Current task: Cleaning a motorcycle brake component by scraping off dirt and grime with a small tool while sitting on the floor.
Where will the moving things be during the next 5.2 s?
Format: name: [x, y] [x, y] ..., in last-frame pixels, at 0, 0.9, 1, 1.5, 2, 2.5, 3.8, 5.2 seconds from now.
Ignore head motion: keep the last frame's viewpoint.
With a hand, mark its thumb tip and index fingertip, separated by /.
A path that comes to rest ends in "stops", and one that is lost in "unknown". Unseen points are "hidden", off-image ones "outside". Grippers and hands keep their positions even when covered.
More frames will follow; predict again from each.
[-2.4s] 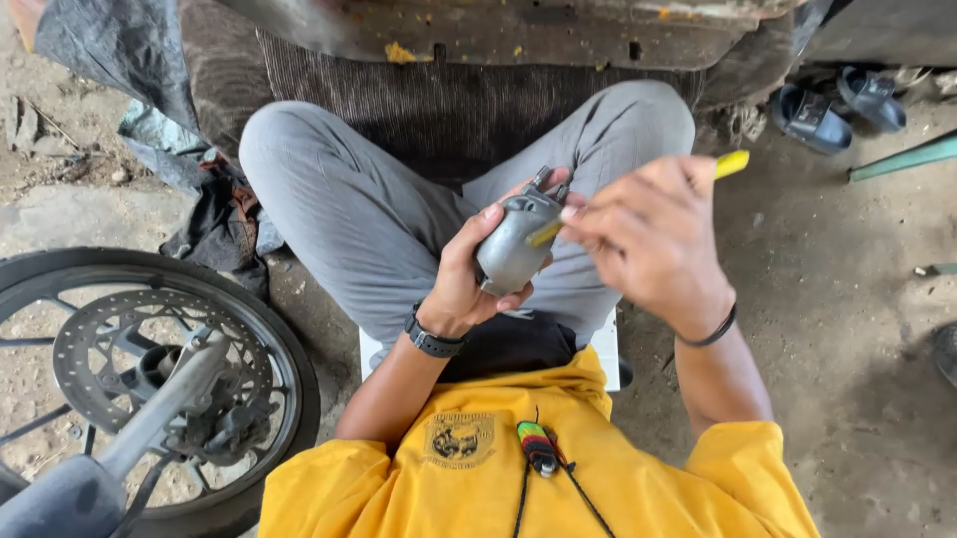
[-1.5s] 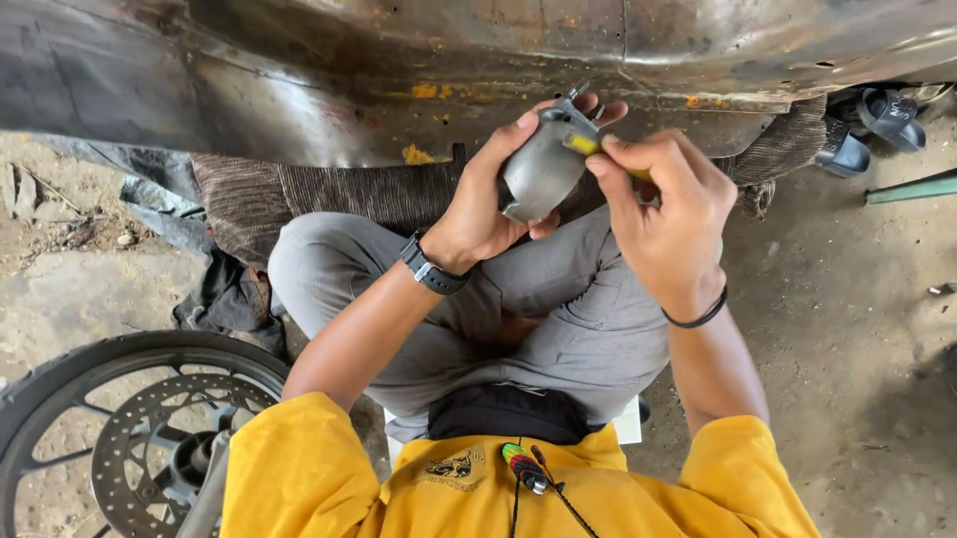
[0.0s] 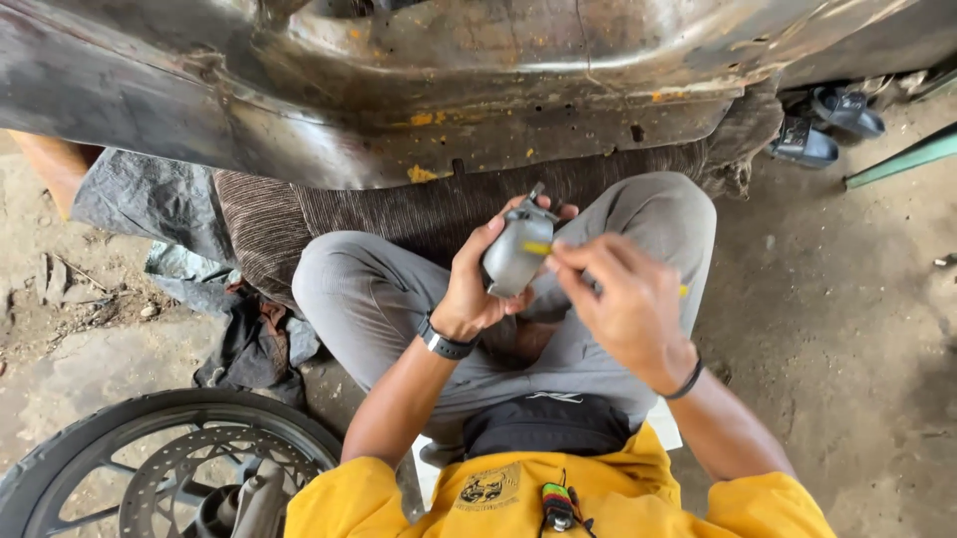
gray metal bowl-shaped component: [517, 248] [519, 255] [515, 256] [505, 258] [508, 264] [508, 275] [509, 264] [506, 265]
yellow-handled wire brush: [598, 267] [595, 276] [584, 283] [573, 291] [575, 295] [587, 287] [584, 278] [580, 271]
left hand: [495, 216]/[545, 196] [495, 225]/[540, 211] [492, 225]/[538, 211] [480, 233]/[530, 215] [483, 239]/[532, 221] [484, 252]/[539, 234] [485, 235]/[527, 218] [482, 242]/[524, 218]
right hand: [560, 251]/[564, 254] [553, 257]/[559, 264] [544, 268]/[547, 276] [534, 280]/[542, 288] [537, 284]/[541, 292] [553, 274]/[557, 281] [550, 267]/[554, 267] [544, 258]/[550, 266]

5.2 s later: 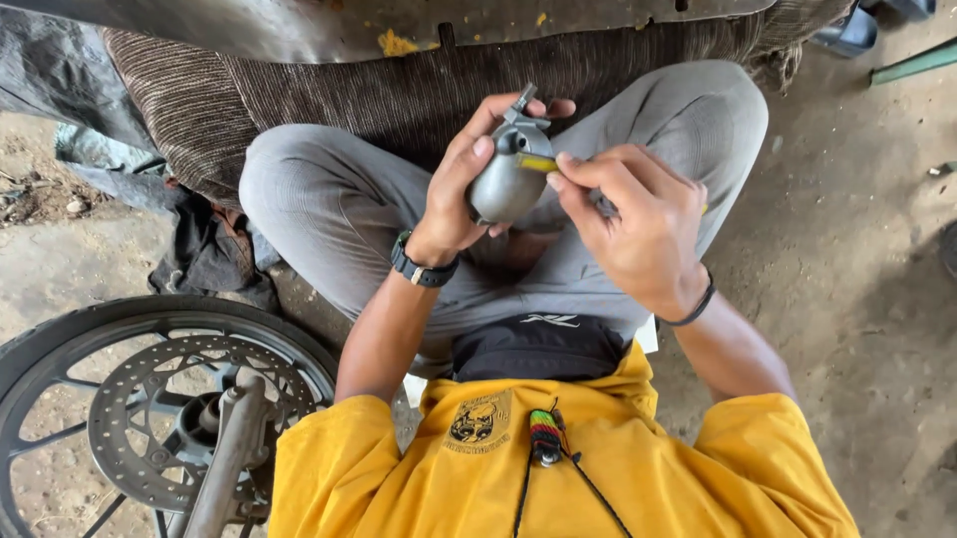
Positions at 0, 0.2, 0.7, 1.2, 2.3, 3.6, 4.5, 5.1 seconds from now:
gray metal bowl-shaped component: [510, 172] [506, 174] [500, 180] [504, 190] [496, 153] [481, 129] [482, 127] [489, 125]
yellow-handled wire brush: [606, 184] [600, 194] [601, 186] [608, 178] [590, 194] [557, 195] [547, 185] [538, 176]
left hand: [482, 139]/[536, 109] [476, 149]/[539, 116] [470, 150]/[537, 123] [466, 171]/[540, 118] [461, 124]/[516, 89] [439, 103]/[485, 75] [447, 105]/[484, 78] [454, 103]/[494, 80]
right hand: [561, 165]/[567, 176] [557, 177]/[564, 195] [557, 174]/[564, 178] [570, 164]/[572, 170] [534, 182]/[553, 191] [516, 184]/[525, 186] [506, 175]/[512, 171] [497, 164]/[505, 162]

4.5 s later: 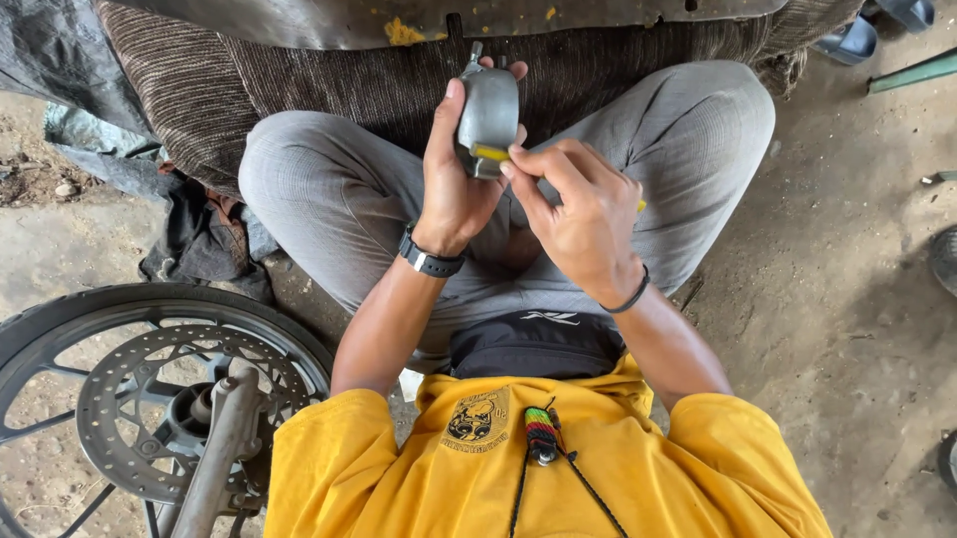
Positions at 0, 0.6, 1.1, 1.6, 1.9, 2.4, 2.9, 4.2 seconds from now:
gray metal bowl-shaped component: [487, 115] [494, 113] [489, 108] [480, 105] [473, 106] [477, 107] [470, 96] [562, 27]
yellow-handled wire brush: [553, 176] [545, 167] [562, 170] [554, 177] [550, 177] [547, 181] [560, 143] [653, 0]
left hand: [452, 91]/[490, 64] [459, 89]/[501, 66] [451, 79]/[490, 54] [441, 79]/[481, 54] [432, 81]/[472, 54] [436, 82]/[477, 51] [422, 76]/[449, 36] [611, 106]/outside
right hand: [512, 165]/[518, 162] [503, 154]/[512, 152] [521, 157]/[530, 153] [511, 164]/[523, 166] [511, 169]/[520, 168] [507, 172]/[515, 168] [536, 135]/[545, 128] [550, 34]/outside

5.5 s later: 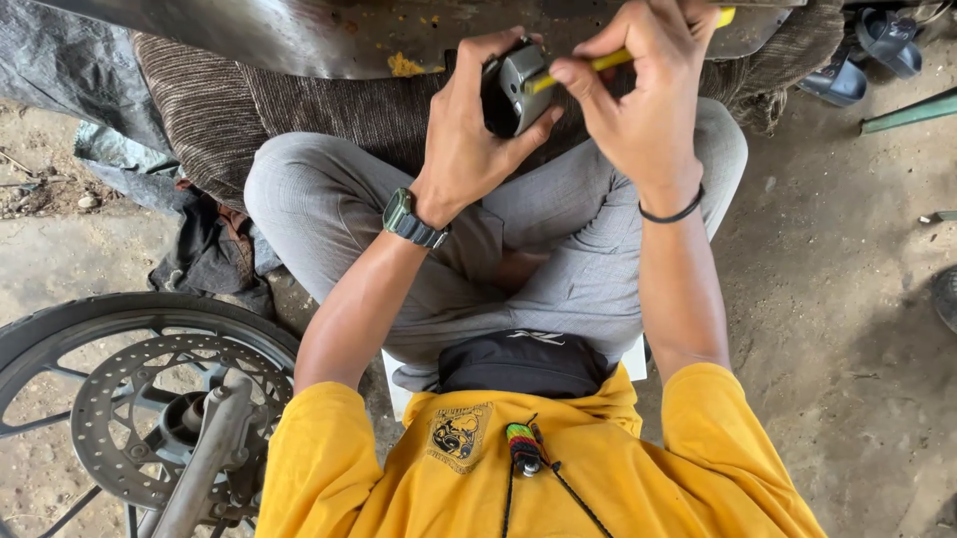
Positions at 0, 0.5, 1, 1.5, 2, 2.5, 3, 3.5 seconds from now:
gray metal bowl-shaped component: [516, 88] [515, 89] [515, 91] [505, 92] [503, 88] [509, 93] [517, 112] [514, 115]
yellow-handled wire brush: [615, 58] [624, 57] [619, 64] [622, 62] [610, 66] [615, 68] [610, 75] [602, 86]
left hand: [555, 117]/[511, 36] [554, 120]/[512, 37] [552, 119]/[515, 39] [545, 115]/[501, 40] [543, 112]/[497, 34] [546, 116]/[509, 46] [542, 118]/[529, 65] [537, 122]/[531, 72]
right hand: [538, 63]/[589, 64] [550, 57]/[599, 65] [538, 72]/[593, 74] [546, 60]/[596, 67] [533, 67]/[585, 70] [538, 68]/[588, 75] [550, 75]/[584, 84] [535, 98]/[581, 102]

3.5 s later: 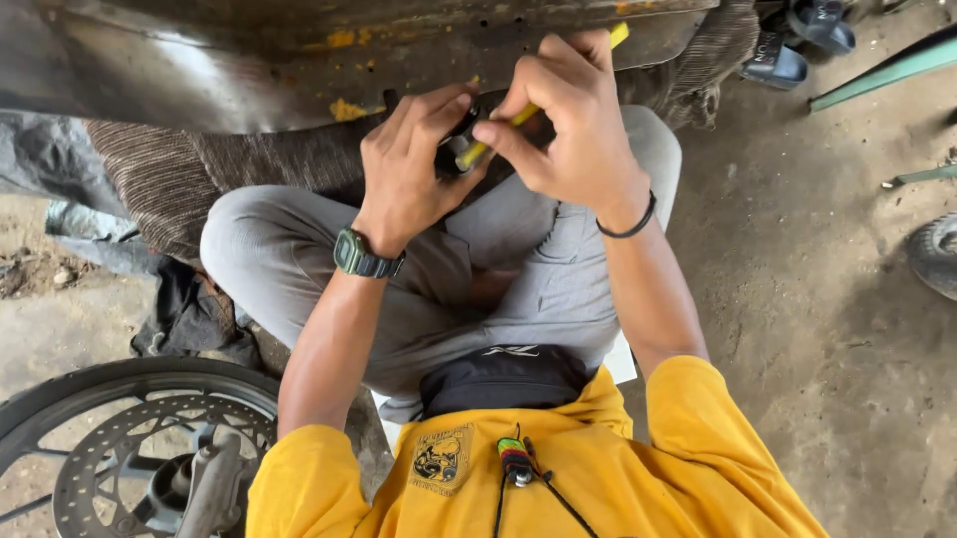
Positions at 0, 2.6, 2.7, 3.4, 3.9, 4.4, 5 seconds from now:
gray metal bowl-shaped component: [459, 143] [425, 150] [423, 158] [405, 202] [417, 205] [418, 214] [415, 215]
yellow-handled wire brush: [531, 109] [469, 134] [468, 141] [449, 185] [460, 191] stops
left hand: [484, 147]/[465, 104] [397, 166]/[419, 100] [396, 172]/[421, 107] [389, 222]/[407, 161] [399, 226]/[420, 164] [401, 234]/[420, 171] [398, 234]/[417, 172]

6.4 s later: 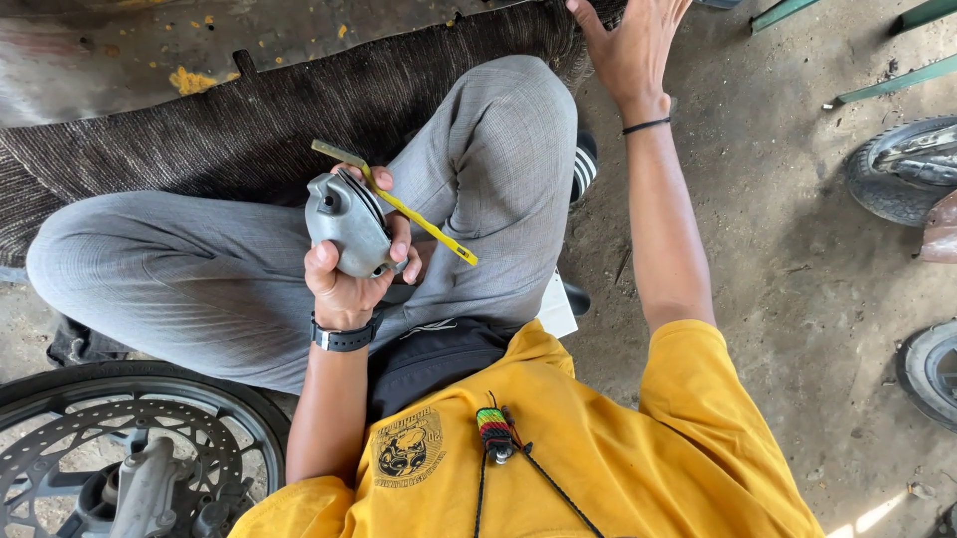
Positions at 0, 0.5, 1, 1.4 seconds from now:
left hand: [330, 250]/[351, 172] [340, 251]/[358, 174] [344, 258]/[370, 184] [343, 258]/[370, 184]

